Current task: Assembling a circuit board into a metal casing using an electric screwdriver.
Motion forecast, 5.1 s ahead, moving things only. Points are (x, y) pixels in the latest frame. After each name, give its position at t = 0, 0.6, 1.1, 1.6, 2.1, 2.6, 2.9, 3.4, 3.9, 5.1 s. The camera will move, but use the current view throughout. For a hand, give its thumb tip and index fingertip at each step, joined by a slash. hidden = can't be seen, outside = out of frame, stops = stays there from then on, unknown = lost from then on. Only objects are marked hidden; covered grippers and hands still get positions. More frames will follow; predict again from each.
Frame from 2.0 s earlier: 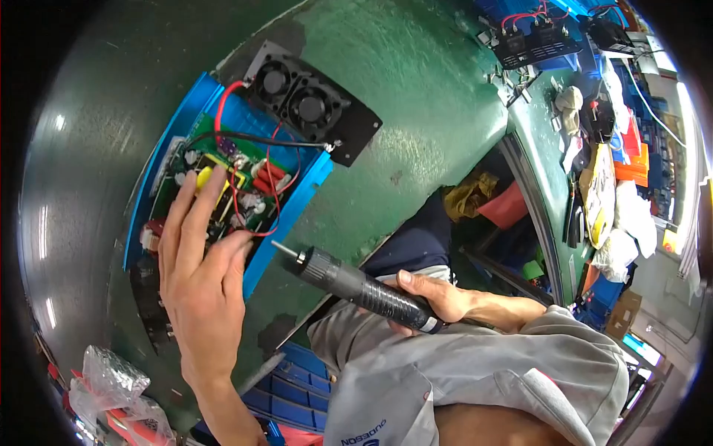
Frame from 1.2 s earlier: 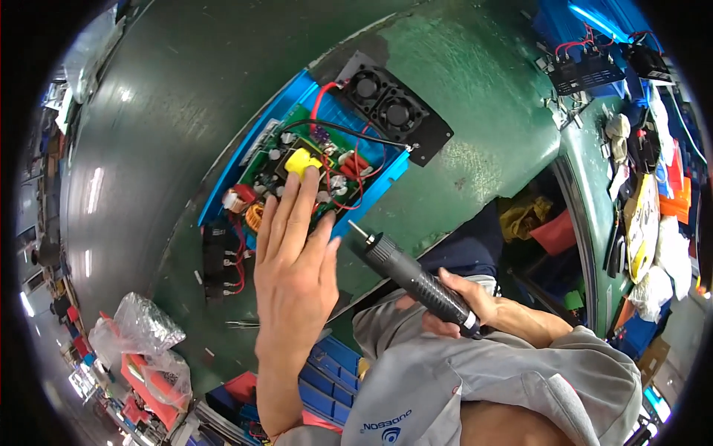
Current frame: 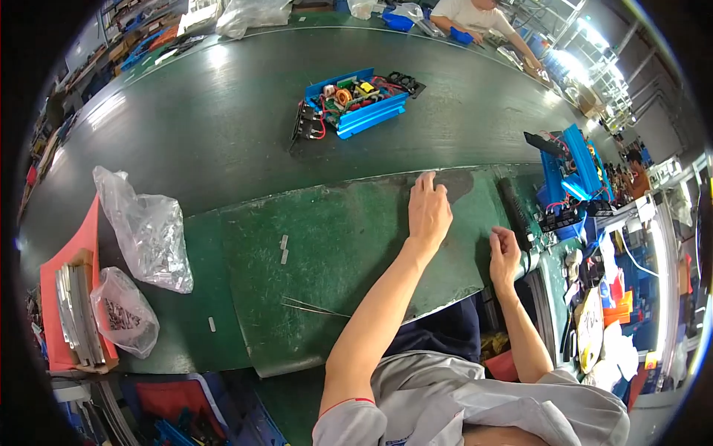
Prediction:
blue metal casing with circuit board and fans: (586, 158) (586, 158) (586, 158) (581, 158) (585, 144) (468, 209) (454, 216) (481, 213) (506, 218) (490, 189)
left hand: (439, 200)/(439, 193) (441, 196)/(440, 192) (423, 200)/(425, 195) (429, 200)/(431, 194) (426, 197)/(428, 191) (374, 145)/(387, 147) (396, 180)/(400, 162) (408, 202)/(420, 179) (415, 251)/(410, 225) (392, 251)/(384, 246)
right hand: (491, 236)/(491, 232) (491, 237)/(489, 235) (552, 184)/(553, 176) (571, 163)/(580, 151) (581, 158)/(593, 145) (502, 226)/(506, 221) (475, 217)/(474, 212) (485, 287)/(480, 281) (504, 285)/(497, 273) (522, 217)/(526, 194)

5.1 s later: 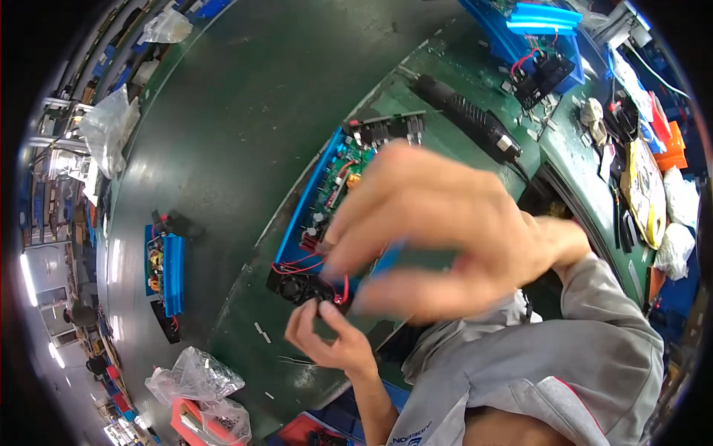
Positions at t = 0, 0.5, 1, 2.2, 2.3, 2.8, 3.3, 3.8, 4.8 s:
blue metal casing with circuit board and fans: (340, 201) (373, 137) hidden (352, 221) (352, 233) (366, 232) (360, 223) stops
metal tweezers: (296, 360) (296, 360) (296, 360) (296, 360) (296, 360) (296, 360) (296, 360) (296, 360) (325, 343)
left hand: (318, 303)/(308, 302) (312, 326)/(291, 327) (338, 344)/(322, 337) (303, 308)/(269, 315) (315, 307)/(281, 318) (321, 313)/(289, 330) (301, 302)/(273, 298) (364, 307)/(351, 305) (313, 360)/(310, 353)
right hand: (369, 300)/(342, 263) (360, 208)/(315, 181) (466, 255)/(432, 219) (420, 218)/(429, 113) (336, 252)/(312, 187) (298, 275)/(284, 261) (415, 181)/(407, 166) (441, 209)/(433, 194) (260, 319)/(256, 316)

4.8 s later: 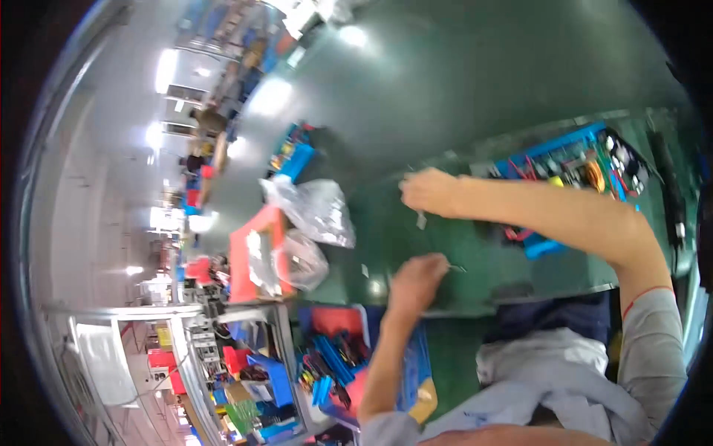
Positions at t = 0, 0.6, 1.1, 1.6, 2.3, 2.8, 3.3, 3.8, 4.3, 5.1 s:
black electric screwdriver: (671, 195) (671, 195) (671, 195) (671, 195) (665, 192) (601, 308) (576, 309) (584, 299) (574, 319) (573, 315)
metal tweezers: (451, 268) (430, 241) (482, 251) (513, 257) (516, 235) (500, 212) (482, 204) (489, 213) (525, 244) hidden
left hand: (432, 272)/(436, 265) (435, 244)/(439, 238) (491, 255)/(490, 243) (525, 255)/(520, 245) (535, 228)/(531, 222) (524, 211)/(519, 201) (515, 204)/(501, 193) (518, 212)/(510, 201) (540, 232)/(539, 225) (450, 237)/(409, 214)
right hand: (415, 208)/(415, 203) (466, 200)/(459, 197) (552, 251)/(545, 246) (578, 263)/(570, 253) (659, 223)/(676, 200) (582, 350)/(589, 326) (559, 352)/(568, 317) (591, 316)/(561, 326) (592, 319)/(552, 338) (570, 343)/(555, 339)

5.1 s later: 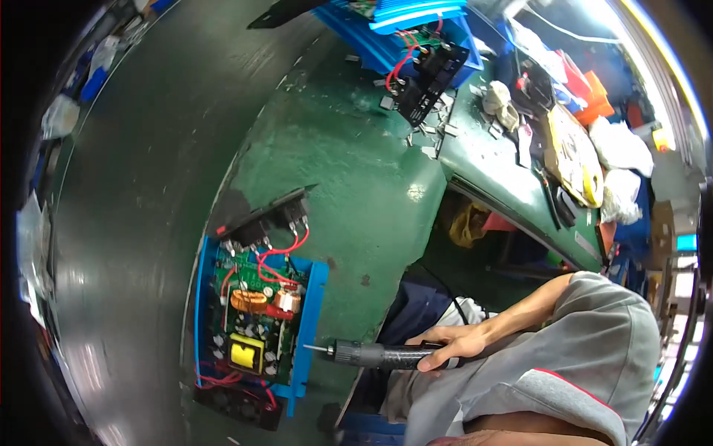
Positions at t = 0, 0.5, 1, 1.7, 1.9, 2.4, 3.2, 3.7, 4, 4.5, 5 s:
blue metal casing with circuit board and fans: (256, 323) (256, 323) (256, 323) (256, 323) (256, 323) (256, 323) (256, 323) (261, 315) (258, 313) (256, 309) (255, 307)
black electric screwdriver: (392, 357) (390, 353) (390, 351) (383, 351) (383, 350) (386, 339) (393, 351) (397, 351) (393, 349) (382, 350) (393, 343)
metal tweezers: hidden hidden hidden hidden hidden outside (328, 376) (315, 405) (314, 407) (333, 378) (348, 378)
right hand: (420, 371)/(407, 371) (424, 366)/(404, 362) (423, 364)/(406, 361) (423, 361)/(405, 356) (425, 362)/(408, 354) (423, 361)/(417, 344) (426, 375)/(419, 363) (425, 373)/(415, 363) (424, 373)/(413, 360) (426, 332)/(421, 357) (426, 308)/(418, 351)

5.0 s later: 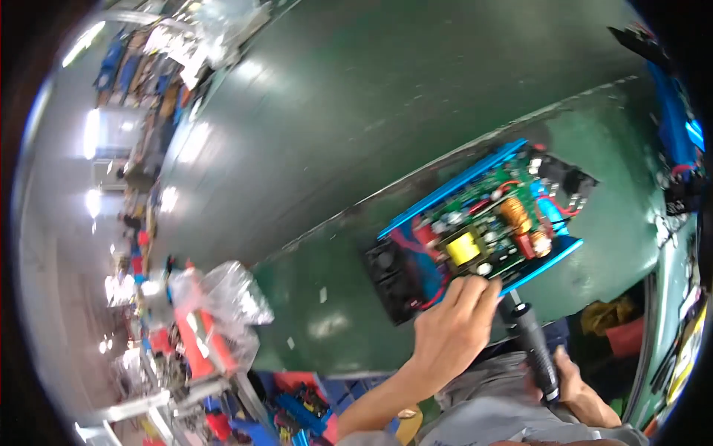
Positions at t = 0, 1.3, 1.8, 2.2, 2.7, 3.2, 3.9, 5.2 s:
black electric screwdriver: (535, 348) hidden (624, 209) (624, 209) (624, 209) (624, 209) (624, 209) (498, 349)
metal tweezers: (496, 343) (337, 299) (337, 296) (324, 304) (429, 362) (413, 345) (454, 313) (393, 299)
small gray rectangular pad: (323, 294) hidden hidden hidden hidden hidden (484, 292) hidden
left hand: (492, 302)/(494, 284) (337, 288)/(331, 289) (333, 292)/(327, 290) (328, 284)/(323, 284) (441, 331)/(431, 321) (379, 341)/(431, 312) (454, 313)/(448, 302) (412, 291)/(399, 279)

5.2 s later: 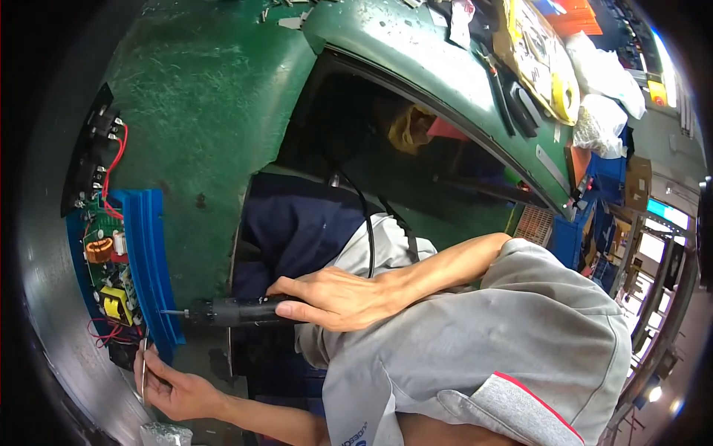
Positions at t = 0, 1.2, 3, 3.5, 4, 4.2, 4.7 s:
blue metal casing with circuit board and fans: (123, 273) (123, 273) (123, 273) (141, 245) (157, 237) (162, 232) (152, 253)
black electric screwdriver: (247, 311) (274, 303) (288, 286) (269, 126) (158, 62) stops
metal tweezers: (144, 374) (161, 360) hidden (94, 262) (133, 338) (138, 333) (174, 343)
left hand: (142, 357)/(136, 356) (158, 350)/(152, 350) (152, 335)/(143, 326) (87, 270)/(92, 288) (126, 320)/(122, 319) (135, 318)/(114, 309) (170, 334)/(157, 342)
right hand: (280, 313)/(274, 296) (279, 276)/(283, 322) (302, 264)/(300, 289) (295, 178)/(288, 117) (243, 130)/(225, 114) (307, 170)/(306, 183) (224, 197)/(200, 154)

